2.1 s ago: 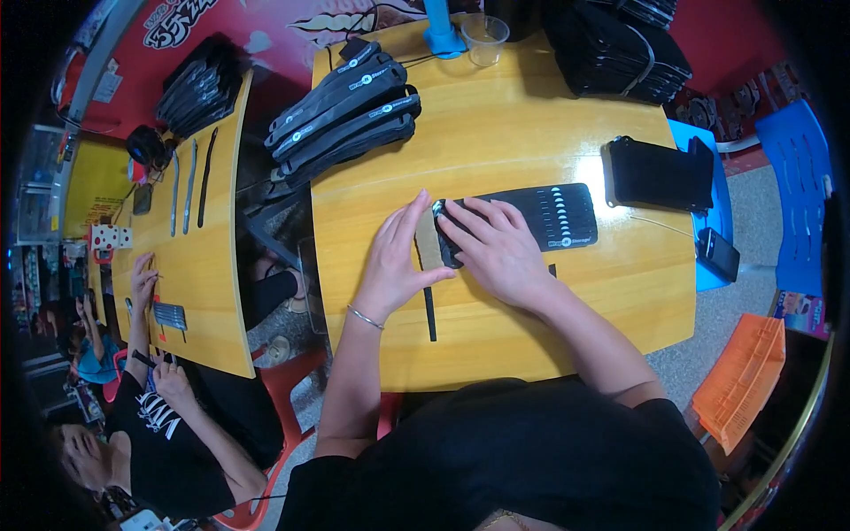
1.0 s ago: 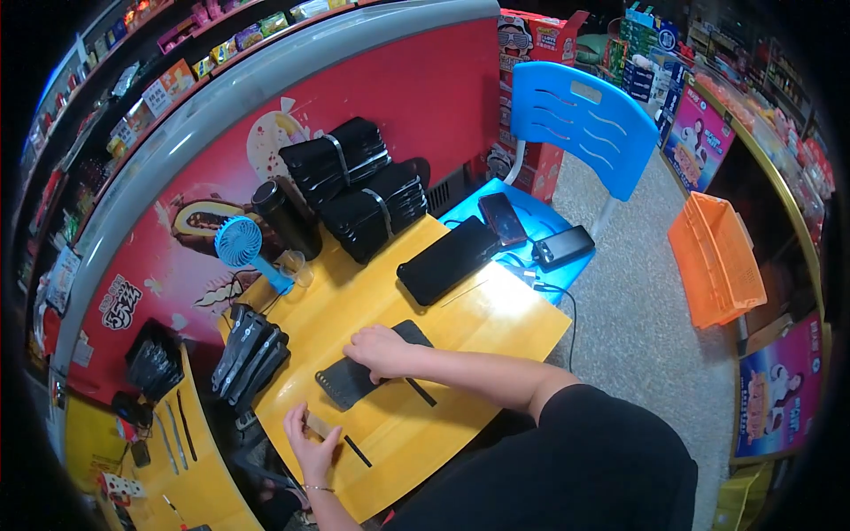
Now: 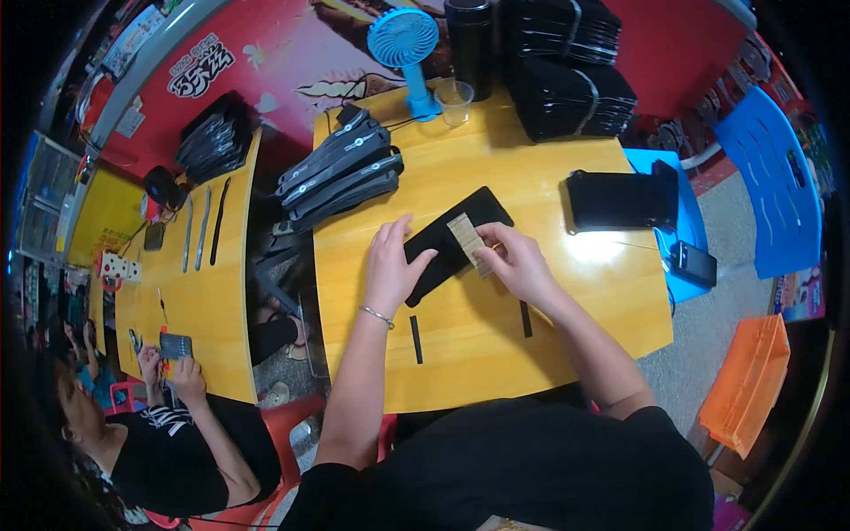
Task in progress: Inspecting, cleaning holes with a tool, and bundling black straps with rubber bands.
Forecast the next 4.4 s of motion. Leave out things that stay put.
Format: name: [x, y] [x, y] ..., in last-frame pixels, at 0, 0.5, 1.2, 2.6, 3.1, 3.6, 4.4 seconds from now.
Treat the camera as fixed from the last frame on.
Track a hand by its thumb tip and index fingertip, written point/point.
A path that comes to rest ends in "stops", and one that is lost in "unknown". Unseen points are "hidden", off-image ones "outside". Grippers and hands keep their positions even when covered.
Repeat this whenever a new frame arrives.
brown cardboard piece: [469, 243] [461, 237] [466, 246] [468, 241] [467, 195] [497, 197] [549, 183]
flat panel of overlapped black straps: [449, 246] [465, 245] [461, 252] [456, 252] [474, 248] [480, 260] [466, 257]
left hand: [436, 251]/[415, 217] [448, 252]/[424, 225] [460, 268]/[439, 236] [455, 277]/[442, 232] [460, 291]/[449, 235] [445, 281]/[449, 259] [417, 251]/[423, 247]
right hand: [482, 248]/[481, 230] [478, 240]/[464, 218] [481, 247]/[460, 218] [485, 260]/[457, 215] [465, 196]/[460, 174] [515, 185]/[512, 171] [575, 197]/[574, 179]

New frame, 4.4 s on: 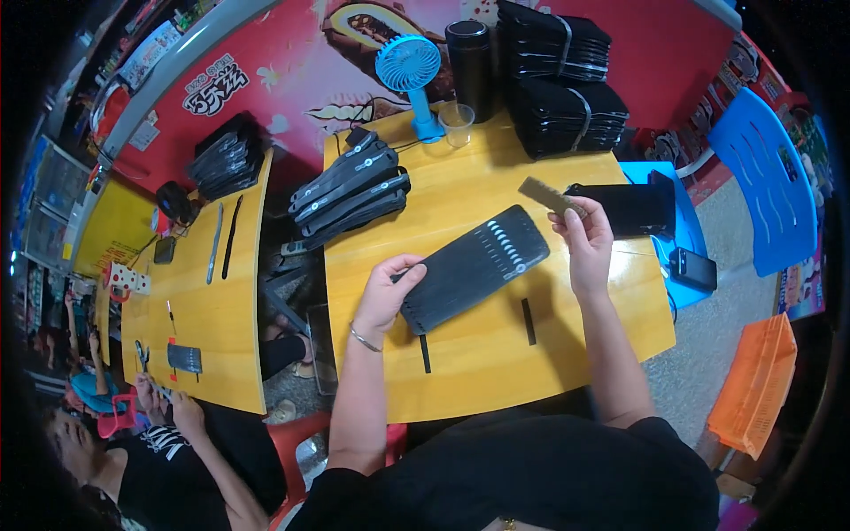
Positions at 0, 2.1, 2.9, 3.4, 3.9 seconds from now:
brown cardboard piece: [547, 196] [524, 258] [525, 260] [529, 252] [474, 191]
flat panel of overlapped black straps: [471, 269] [505, 264] [505, 262] [489, 263] [466, 267]
left hand: [425, 264]/[431, 261] [517, 282]/[511, 260] [518, 282]/[512, 260] [518, 284]/[515, 255] [411, 282]/[381, 257]
right hand: [572, 208]/[571, 191] [540, 282]/[532, 259] [541, 286]/[534, 262] [543, 279]/[536, 254] [500, 214]/[488, 198]

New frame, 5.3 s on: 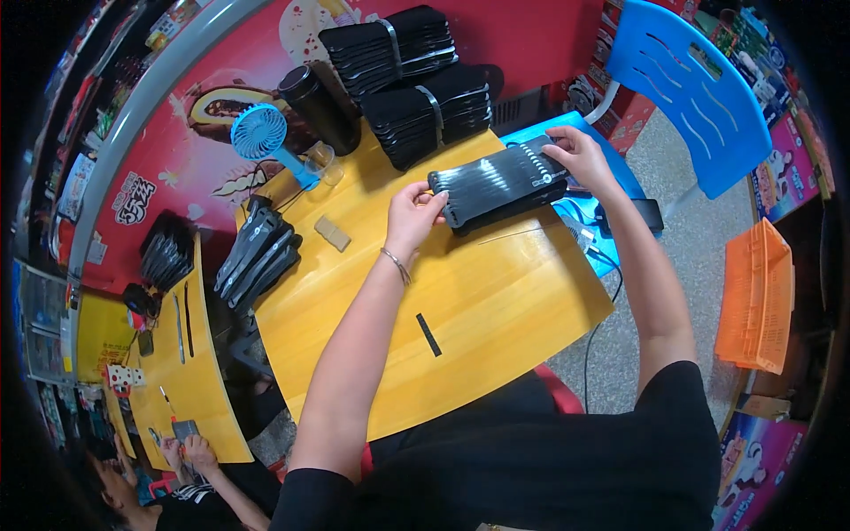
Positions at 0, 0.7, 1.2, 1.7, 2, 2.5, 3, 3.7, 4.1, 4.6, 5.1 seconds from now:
flat panel of overlapped black straps: [498, 181] [498, 186] [498, 190] [499, 190] [500, 189] [486, 199] stops
stack of black straps with white logo: hidden hidden hidden hidden hidden hidden hidden [289, 272] [285, 276] [285, 286] [285, 299]
left hand: [448, 191]/[446, 183] [453, 195]/[448, 189] [454, 197]/[449, 191] [457, 199]/[445, 190] [442, 198]/[424, 192] outside [186, 392]/[177, 385] [288, 253]/[270, 224] stops
right hand: [547, 143]/[551, 129] [545, 152]/[554, 136] [546, 154]/[555, 138] [547, 161]/[557, 144] [555, 146]/[563, 133] [351, 264]/[349, 250] [307, 244]/[303, 233] [306, 262]/[309, 249] [310, 273]/[312, 263] [311, 285]/[317, 276] [308, 303]/[311, 296]

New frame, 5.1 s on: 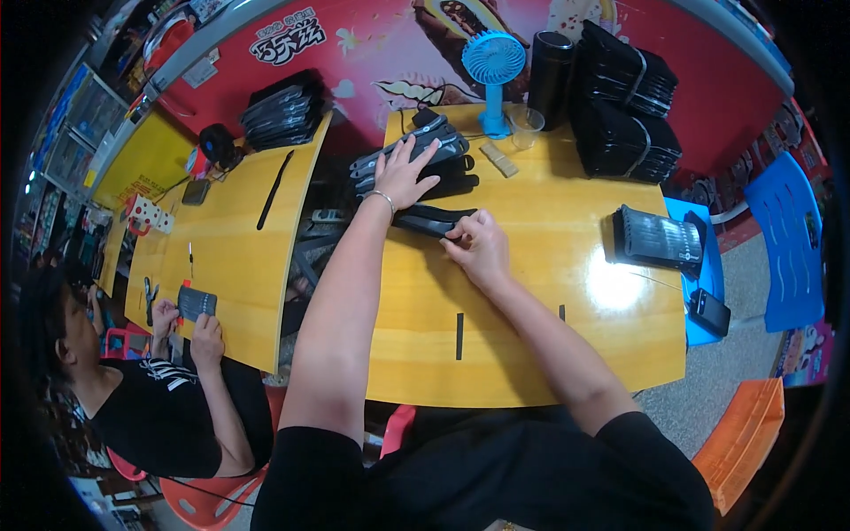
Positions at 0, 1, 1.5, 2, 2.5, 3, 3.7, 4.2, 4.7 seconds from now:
stack of black straps with white logo: [425, 222] [463, 273] [513, 327] [503, 317] [308, 313] [332, 329] [367, 317] [412, 292] [403, 295]
thin bunch of plain black straps: hidden hidden hidden [539, 304] [637, 267] [458, 219] [433, 200] stops
small bunch of black logo straps: hidden hidden hidden hidden hidden hidden [304, 284] [384, 274] hidden
left hand: [434, 176]/[439, 139] [432, 182]/[441, 141] [538, 340]/[537, 274] [530, 321]/[505, 295] [233, 291]/[263, 285] [259, 304]/[297, 297] [327, 285]/[341, 274] [406, 293]/[394, 278] [419, 276]/[396, 282]
right hand: [448, 238]/[458, 233] [517, 292]/[529, 288] [570, 320]/[585, 262] [541, 313]/[539, 287] [722, 245]/[719, 222] [522, 181]/[518, 177] [424, 228]/[415, 211] [419, 280]/[411, 274] [421, 285]/[420, 276]

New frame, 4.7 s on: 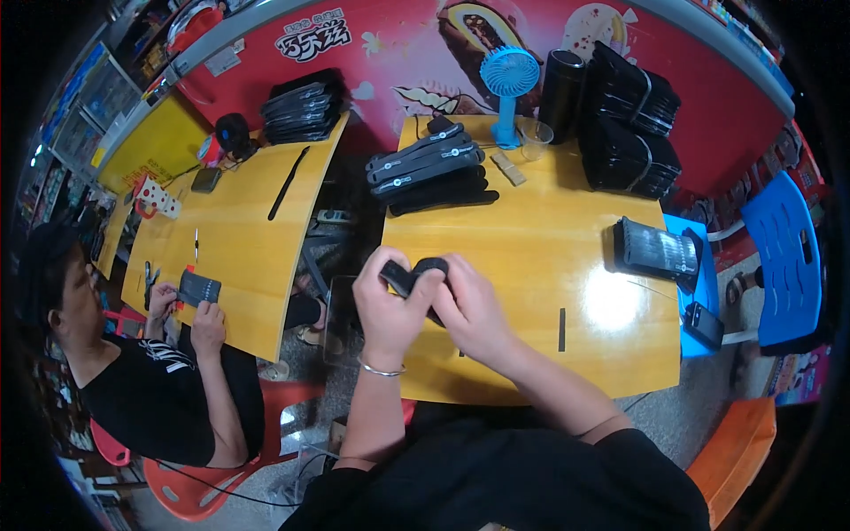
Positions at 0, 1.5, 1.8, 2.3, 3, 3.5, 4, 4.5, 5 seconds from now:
stack of black straps with white logo: [418, 283] [324, 335] [342, 320] [419, 324] [468, 332] [440, 339] [432, 338] [415, 341] [402, 351]
thin wooden skewer: [648, 288] [648, 288] [648, 288] [648, 288] [648, 288] [628, 291] [527, 377] [505, 382] [497, 384]
left hand: [435, 266]/[412, 271] [271, 303]/[289, 309] [270, 288]/[299, 280] [340, 284]/[366, 268] [498, 363]/[498, 335] [462, 355]/[469, 326] [493, 368]/[483, 337] [479, 366]/[465, 340] [481, 374]/[462, 346]
right hand: [436, 274]/[435, 267] [478, 104]/[481, 112] [489, 126]/[496, 127] [483, 355]/[464, 333] [632, 301]/[637, 290] [645, 289]/[649, 286] [542, 383]/[533, 370] [521, 393]/[512, 373] [518, 395]/[509, 375]

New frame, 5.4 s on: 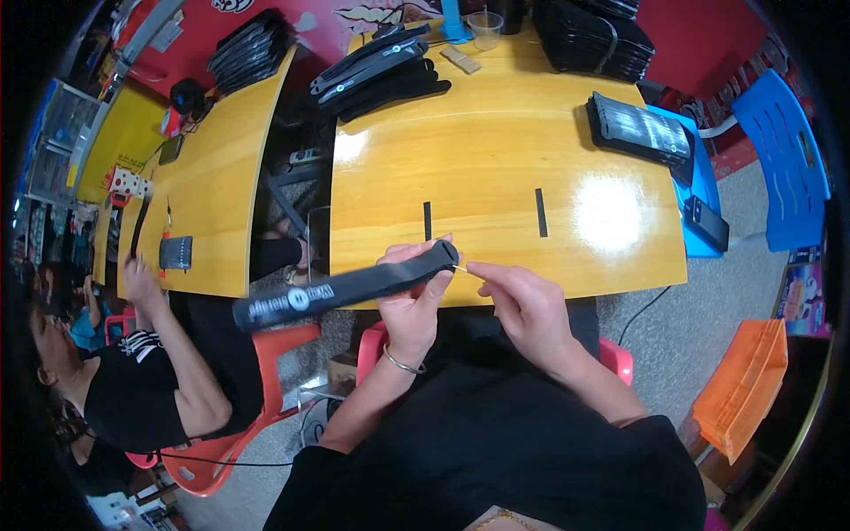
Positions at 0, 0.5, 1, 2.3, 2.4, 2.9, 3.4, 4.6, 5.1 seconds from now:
stack of black straps with white logo: [351, 288] [452, 346] [435, 334] [408, 334] [409, 334] [388, 320] [336, 246] [388, 197] [393, 228]
thin wooden skewer: [466, 269] [459, 271] [451, 263] [441, 253] [439, 253] [434, 234] [437, 230] [447, 268] [450, 295]
left hand: [454, 270]/[424, 244] [458, 268]/[439, 261] [448, 258]/[426, 251] [435, 247]/[411, 247] [434, 246]/[410, 246] [438, 246]/[412, 241] [428, 240]/[402, 215] [452, 274]/[432, 222] [449, 308]/[454, 271]
right hand: [498, 285]/[479, 260] [479, 281]/[459, 268] [461, 271]/[448, 257] [452, 256]/[443, 240] [451, 256]/[442, 240] [449, 245]/[447, 221] [459, 229]/[449, 210] [468, 265]/[459, 258] [477, 285]/[469, 281]

